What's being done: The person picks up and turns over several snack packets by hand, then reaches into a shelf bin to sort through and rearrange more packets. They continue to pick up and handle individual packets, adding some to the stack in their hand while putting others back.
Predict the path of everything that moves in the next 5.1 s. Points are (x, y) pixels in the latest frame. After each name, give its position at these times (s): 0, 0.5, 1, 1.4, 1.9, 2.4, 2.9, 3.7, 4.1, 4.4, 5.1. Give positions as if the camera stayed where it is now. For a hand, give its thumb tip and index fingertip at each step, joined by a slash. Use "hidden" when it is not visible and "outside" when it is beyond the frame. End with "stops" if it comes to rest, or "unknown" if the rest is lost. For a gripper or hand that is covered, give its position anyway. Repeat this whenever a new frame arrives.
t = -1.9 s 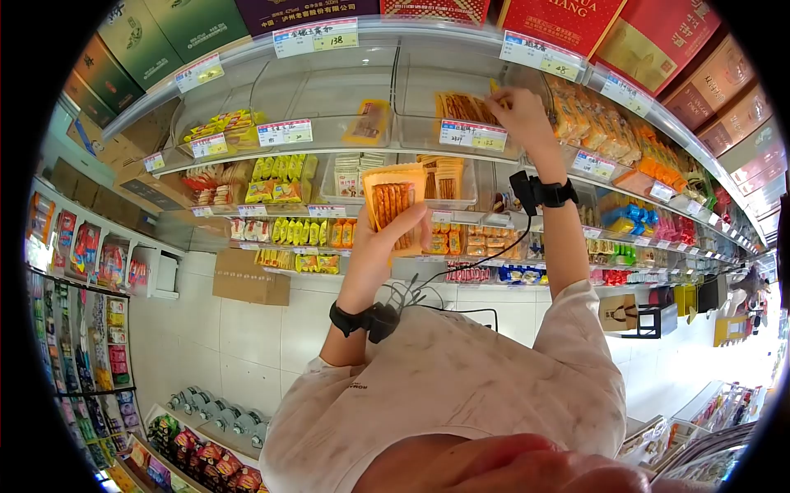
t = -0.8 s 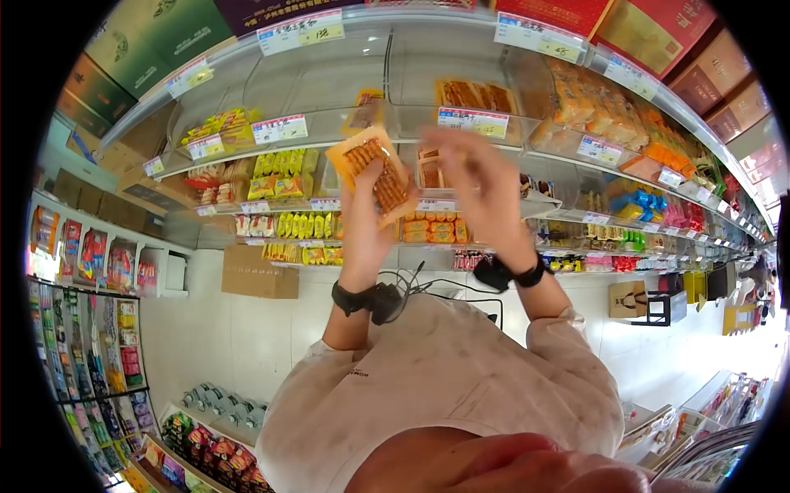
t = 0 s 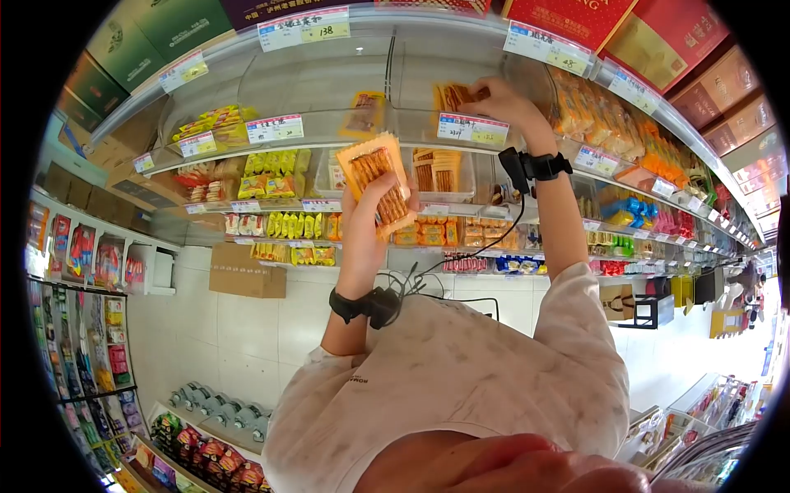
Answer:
stack of orange snack packets: (377, 184) (381, 177) (372, 154) (378, 179) (397, 186) (404, 187) (410, 192) (392, 181) (379, 162) (362, 172) (366, 197)
yellow-edged snack stick packet: (475, 99) (470, 64) (362, 155) hidden hidden hidden hidden hidden hidden hidden hidden
yellow-edged snack stick packet: hidden hidden hidden hidden hidden hidden (473, 103) (506, 87) (373, 164) (354, 173) hidden
left hand: (388, 177)/(396, 168) (389, 168)/(394, 155) (371, 164)/(379, 152) (386, 170)/(387, 161) (415, 178)/(417, 175) (421, 181)/(421, 175) (426, 187)/(425, 177) (400, 170)/(403, 162) (378, 167)/(385, 150) (366, 171)/(375, 154) (375, 188)/(384, 178)
right hand: (462, 105)/(474, 95) (493, 69)/(494, 60) (413, 185)/(406, 157) (448, 164)/(436, 147) (471, 87)/(485, 103) (468, 97)/(478, 88) (469, 111)/(474, 91) (513, 86)/(507, 73) (410, 201)/(403, 160) (403, 221)/(385, 175) (459, 107)/(460, 99)

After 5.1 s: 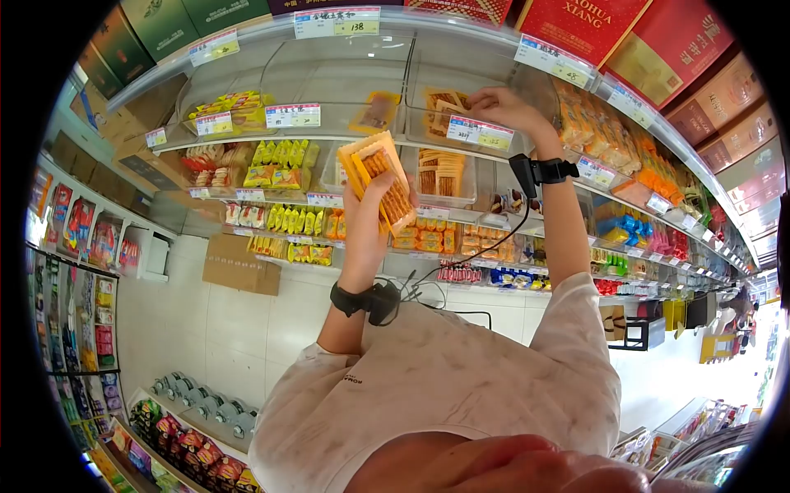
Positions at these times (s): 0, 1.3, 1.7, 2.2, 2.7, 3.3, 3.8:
stack of orange snack packets: (378, 182) (413, 185) (434, 196) (433, 179) (446, 168) stops
pale orange snack stick packet: (449, 113) (452, 176) (441, 196) hidden hidden hidden hidden
left hand: (388, 174)/(395, 167) (422, 180)/(423, 163) (448, 210)/(434, 178) (433, 200)/(431, 166) (440, 182)/(438, 148) (428, 183)/(438, 161) (430, 190)/(439, 160)
right hand: (468, 113)/(469, 107) (459, 188)/(472, 138) (453, 199)/(427, 193) (441, 200)/(449, 168) (442, 181)/(451, 156) (456, 186)/(450, 168) (459, 182)/(453, 172)

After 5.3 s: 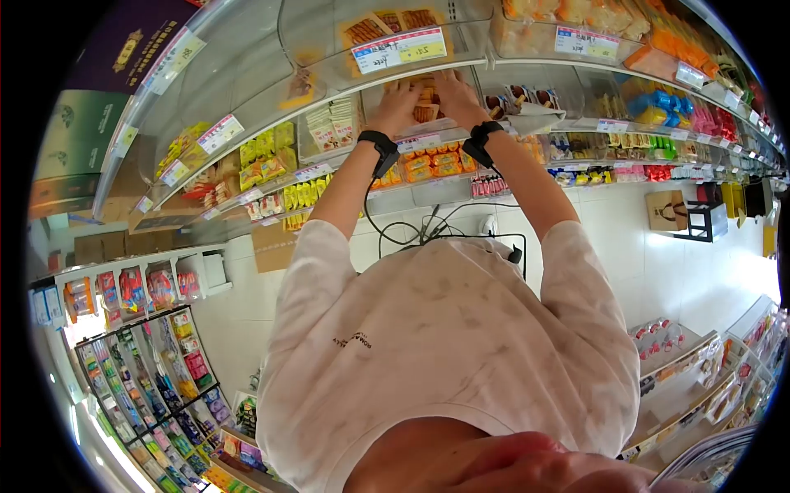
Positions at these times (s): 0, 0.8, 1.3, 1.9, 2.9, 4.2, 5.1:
left hand: (416, 116)/(421, 85) (415, 116)/(415, 83) (415, 118)/(400, 80) (414, 113)/(404, 78) (406, 114)/(406, 75) (420, 111)/(419, 85) (414, 114)/(422, 98)

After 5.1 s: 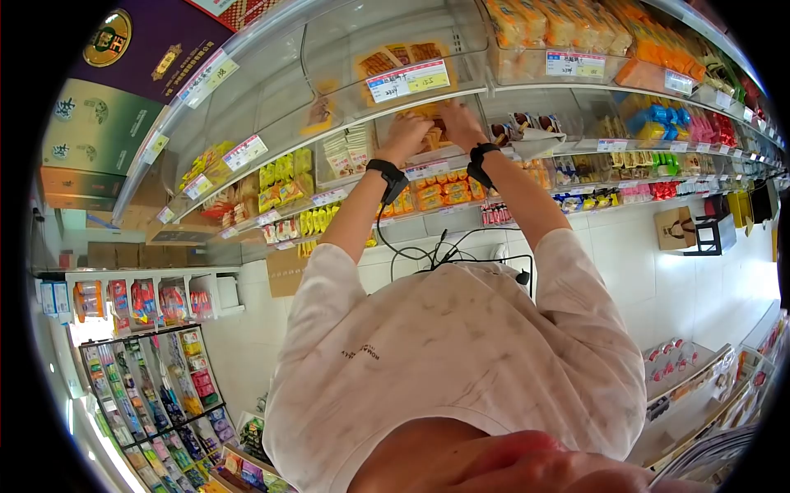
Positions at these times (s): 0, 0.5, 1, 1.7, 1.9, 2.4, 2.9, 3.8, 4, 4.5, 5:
stack of orange snack packets: (433, 127) (432, 126) (417, 128) (424, 124) (428, 122) stops
left hand: (424, 142)/(431, 127) (422, 145)/(424, 121) (408, 145)/(403, 127) (410, 138)/(407, 124) (417, 139)/(409, 124) (424, 147)/(414, 132) (406, 138)/(406, 129) (417, 138)/(413, 102) (418, 134)/(414, 102) (421, 140)/(427, 98) (422, 142)/(419, 100)
right hand: (451, 129)/(441, 99) (443, 132)/(441, 99) (426, 133)/(423, 115) (451, 126)/(438, 117) (456, 129)/(441, 117) (448, 136)/(444, 127) (446, 125)/(447, 119) (450, 124)/(428, 97) (444, 115)/(438, 94) (450, 126)/(433, 96) (447, 125)/(434, 97)

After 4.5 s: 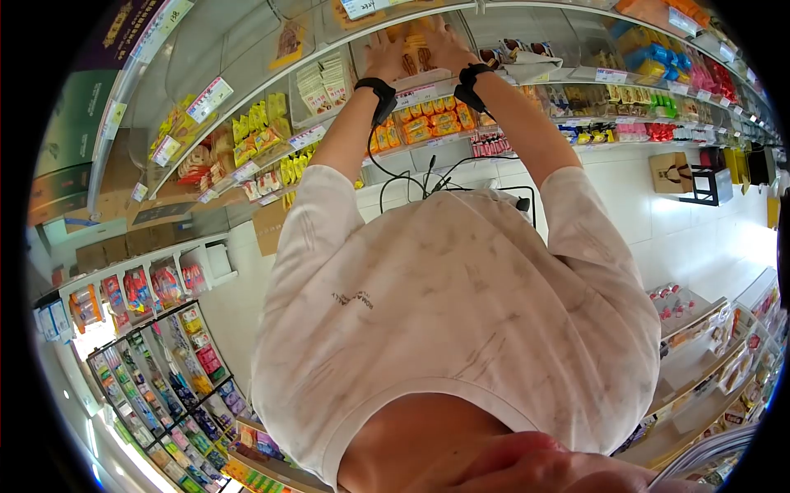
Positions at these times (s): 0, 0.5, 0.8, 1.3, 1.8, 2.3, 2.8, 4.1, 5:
left hand: (403, 68)/(408, 25) (405, 71)/(399, 27) (404, 73)/(404, 25) (413, 71)/(397, 28) (413, 66)/(397, 33) (411, 65)/(397, 37) (409, 66)/(409, 35) (397, 69)/(408, 46) (408, 64)/(407, 57)

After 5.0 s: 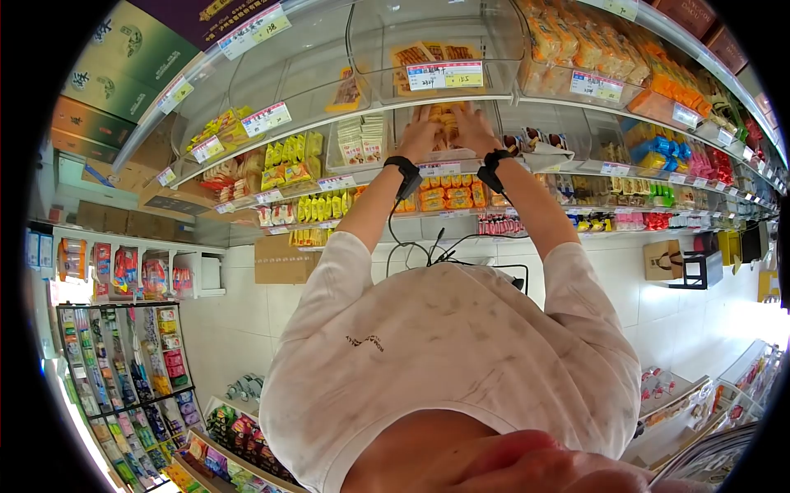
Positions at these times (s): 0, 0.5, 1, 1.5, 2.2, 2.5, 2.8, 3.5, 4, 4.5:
small pile of orange snack packets: (434, 58) (434, 58) (434, 58) (434, 58) (434, 58) (434, 58) (434, 58) (453, 54) (440, 57) (438, 55)
left hand: (441, 137)/(440, 131) (432, 139)/(441, 121) (432, 136)/(432, 102) (445, 146)/(438, 97) (454, 138)/(452, 92) (466, 151)/(472, 144) (405, 118)/(407, 105) (427, 52)/(419, 45) (413, 39)/(398, 34) (413, 50)/(399, 36)
right hand: (454, 140)/(453, 108) (455, 139)/(455, 107) (455, 140)/(457, 103) (453, 141)/(456, 99) (455, 140)/(456, 105) (448, 133)/(456, 98) (437, 166)/(428, 140) (451, 46)/(464, 45) (435, 46)/(452, 35) (435, 58)/(453, 26)

